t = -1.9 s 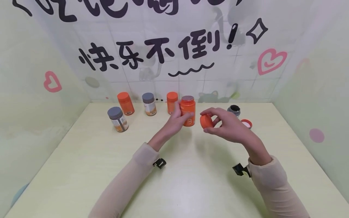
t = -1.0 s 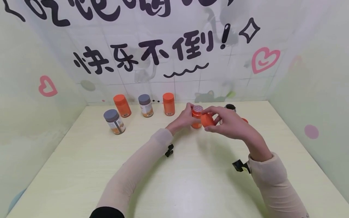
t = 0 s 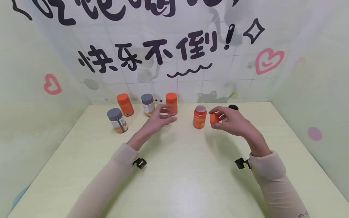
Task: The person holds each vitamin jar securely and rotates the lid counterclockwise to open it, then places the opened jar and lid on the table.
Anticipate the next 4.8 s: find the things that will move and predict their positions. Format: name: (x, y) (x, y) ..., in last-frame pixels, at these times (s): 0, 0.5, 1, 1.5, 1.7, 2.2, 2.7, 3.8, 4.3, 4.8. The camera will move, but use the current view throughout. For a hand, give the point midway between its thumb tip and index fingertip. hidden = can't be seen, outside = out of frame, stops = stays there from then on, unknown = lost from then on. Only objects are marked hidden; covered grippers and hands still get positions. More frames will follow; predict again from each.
white-labeled vitamin jar with gray lid: (118, 121) (118, 121) (118, 121) (115, 121) (115, 121) (113, 121) (114, 121) (117, 121) (123, 118) (137, 116)
left hand: (168, 112) (130, 108) (103, 103) (111, 114) (115, 117) (116, 117) (117, 117) (119, 117) (127, 112) (140, 110)
right hand: (207, 120) (209, 118) (208, 118) (206, 121) (206, 119) (204, 121) (205, 123) (206, 121) (202, 127) (200, 127)

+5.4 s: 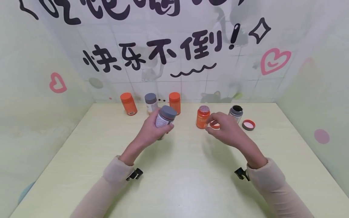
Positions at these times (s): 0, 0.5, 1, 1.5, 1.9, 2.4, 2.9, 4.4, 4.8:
white-labeled vitamin jar with gray lid: (164, 120) (182, 128) (189, 134) (189, 137) (191, 138) stops
left hand: (166, 118) (184, 128) (190, 136) (190, 140) (190, 140) (186, 139) (190, 140) (189, 145) (187, 144)
right hand: (202, 126) (200, 120) (195, 124) (190, 131) (189, 134) (187, 133) (193, 135) (188, 139) (191, 138)

